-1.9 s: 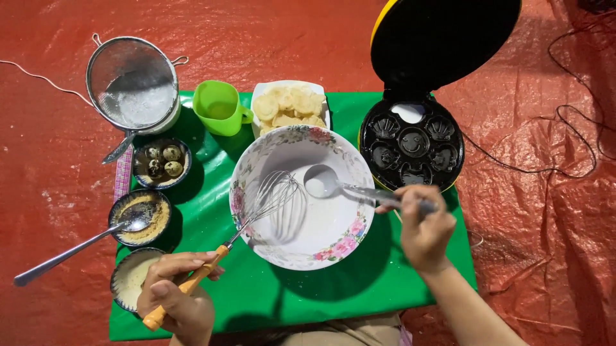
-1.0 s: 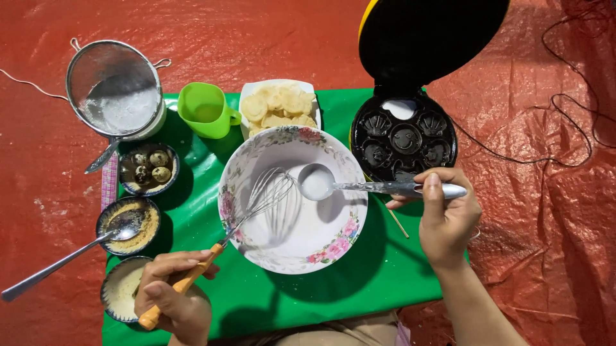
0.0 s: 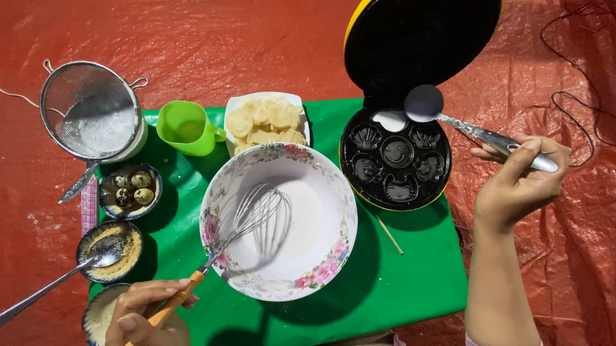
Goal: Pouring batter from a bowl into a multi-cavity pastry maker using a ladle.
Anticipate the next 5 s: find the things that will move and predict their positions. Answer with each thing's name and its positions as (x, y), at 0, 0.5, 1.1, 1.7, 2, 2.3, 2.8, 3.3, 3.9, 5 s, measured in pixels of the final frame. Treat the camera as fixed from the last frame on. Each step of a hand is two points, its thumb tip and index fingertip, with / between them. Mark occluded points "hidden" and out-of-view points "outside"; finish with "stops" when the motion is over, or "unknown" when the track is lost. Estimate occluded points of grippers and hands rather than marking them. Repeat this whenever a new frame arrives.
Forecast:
metal ladle: (476, 133) (471, 128) (474, 131) (465, 132) (475, 135) (458, 153) (332, 215) (348, 226) (364, 225) (383, 203)
wire whisk with orange handle: (207, 265) (210, 263) (209, 263) (208, 263) (210, 266) (210, 268) (198, 276) (198, 277) (202, 276) (207, 273)
left hand: (124, 310)/(169, 290) (125, 308)/(172, 288) (127, 304)/(172, 288) (126, 306)/(172, 287) (130, 307)/(174, 288) (131, 316)/(176, 292) (113, 329)/(164, 304) (115, 329)/(165, 302) (119, 324)/(170, 302) (109, 318)/(168, 293)
right hand: (535, 145)/(532, 145) (524, 146)/(517, 148) (531, 148)/(522, 149) (511, 153)/(502, 156) (539, 151)/(532, 154) (542, 164)/(531, 167) (353, 244)/(347, 235) (398, 213)/(389, 218) (416, 212)/(409, 217) (446, 189)/(437, 195)

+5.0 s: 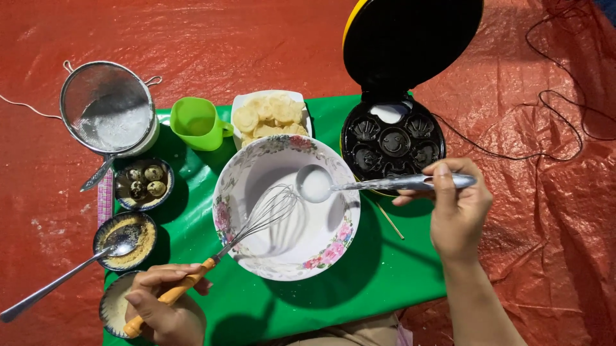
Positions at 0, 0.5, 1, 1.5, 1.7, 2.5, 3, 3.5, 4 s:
metal ladle: (382, 184) (501, 146) (485, 140) (477, 140) (472, 144) (461, 151) (436, 172) (355, 210) (349, 209)
wire whisk with orange handle: (219, 255) (220, 258) (220, 257) (222, 257) (222, 258) (225, 258) (215, 260) (202, 265) (214, 258)
left hand: (131, 293)/(183, 275) (135, 291)/(175, 278) (136, 288)/(178, 275) (138, 286)/(180, 277) (139, 287)/(181, 279) (146, 286)/(187, 278) (130, 304)/(180, 287) (114, 322)/(169, 297) (126, 302)/(179, 285)
right hand: (439, 166)/(431, 173) (577, 154)/(575, 154) (536, 159)/(531, 161) (512, 174)/(507, 172) (499, 178)/(496, 174) (479, 183)/(479, 181) (506, 178)/(501, 185) (388, 220)/(382, 214) (400, 188)/(392, 197)

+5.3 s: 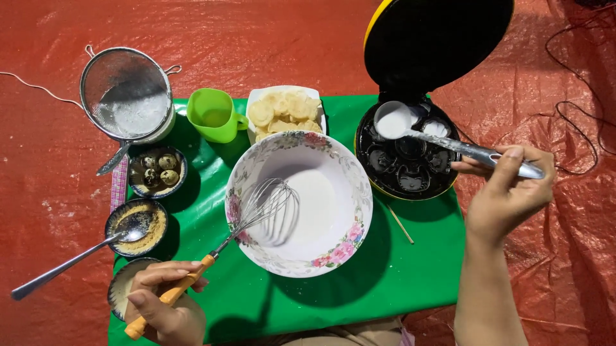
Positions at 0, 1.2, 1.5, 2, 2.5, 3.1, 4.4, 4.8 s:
metal ladle: (453, 145) (440, 144) (434, 152) (422, 176) (359, 221) (372, 221) (472, 165) (469, 167)
wire whisk with orange handle: (218, 250) (219, 249) (220, 249) (224, 253) (224, 269) (236, 278) (238, 266) (239, 267)
left hand: (131, 293)/(182, 275) (136, 289)/(185, 274) (136, 289)/(186, 273) (146, 290)/(197, 276) (151, 313)/(201, 294) (152, 312)/(203, 295) (172, 306)/(214, 293) (174, 309)/(215, 296)
right hand: (519, 151)/(510, 156) (475, 172)/(472, 173) (459, 180)/(459, 178) (495, 187)/(488, 192) (389, 227)/(383, 224) (436, 208)/(426, 212) (526, 188)/(518, 187) (508, 194)/(504, 193)

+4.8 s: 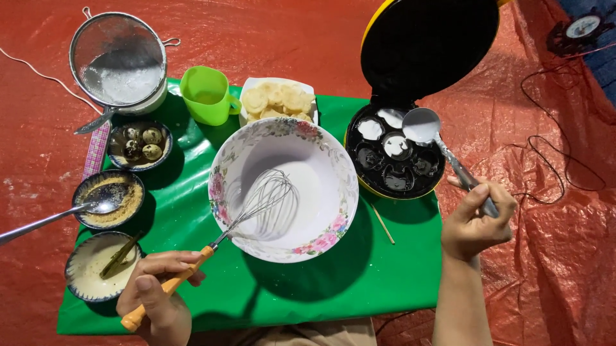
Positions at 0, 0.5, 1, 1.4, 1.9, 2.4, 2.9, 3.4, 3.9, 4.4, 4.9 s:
metal ladle: (453, 162) (447, 173) (434, 181) (432, 180) (357, 204) (355, 198) (363, 210) (447, 173) (470, 168) (461, 166) (459, 165)
right hand: (489, 188)/(485, 189) (464, 202)/(463, 200) (444, 217)/(445, 218) (438, 220)/(441, 222) (393, 242)/(384, 256) (395, 200)/(394, 202) (419, 207)/(414, 213) (523, 182)/(518, 190) (525, 191)/(519, 194) (512, 192)/(503, 197) (510, 191)/(502, 196)

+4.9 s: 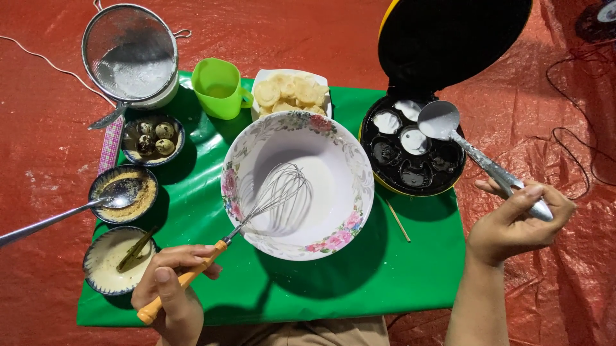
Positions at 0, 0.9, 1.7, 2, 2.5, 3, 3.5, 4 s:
metal ladle: (483, 161) (478, 166) (461, 166) (419, 188) (376, 210) (466, 183) (492, 169) (491, 173)
right hand: (541, 189)/(531, 194) (515, 206)/(511, 210) (483, 207)/(482, 209) (482, 228)/(475, 235) (422, 203)/(419, 207) (555, 188)/(546, 195) (552, 194)/(542, 198) (551, 203)/(539, 210)

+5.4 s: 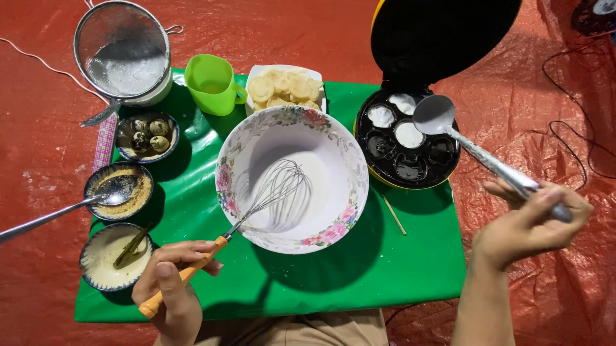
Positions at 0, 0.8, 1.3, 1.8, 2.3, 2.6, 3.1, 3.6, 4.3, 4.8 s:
metal ladle: (487, 160) (327, 178) (377, 201) (381, 196) (503, 184) (523, 175) (525, 174) (528, 171) (505, 181) (495, 185)
wire whisk with orange handle: (231, 232) (199, 231) (217, 232) (227, 239) (226, 234) stops
left hand: (159, 262)/(202, 260) (115, 308)/(166, 267) (141, 286)/(190, 264) (143, 285)/(190, 261) (147, 274)/(192, 258) (150, 271)/(192, 256) (152, 268)/(190, 256) (153, 268)/(191, 256) stops
right hand: (560, 192)/(550, 197) (353, 186)/(349, 183) (432, 183)/(426, 192) (445, 182)/(435, 191) (599, 196)/(596, 198) (600, 192)/(587, 196) (596, 198)/(588, 202) (601, 205)/(593, 207) (544, 218)/(537, 219) (515, 231)/(516, 231)

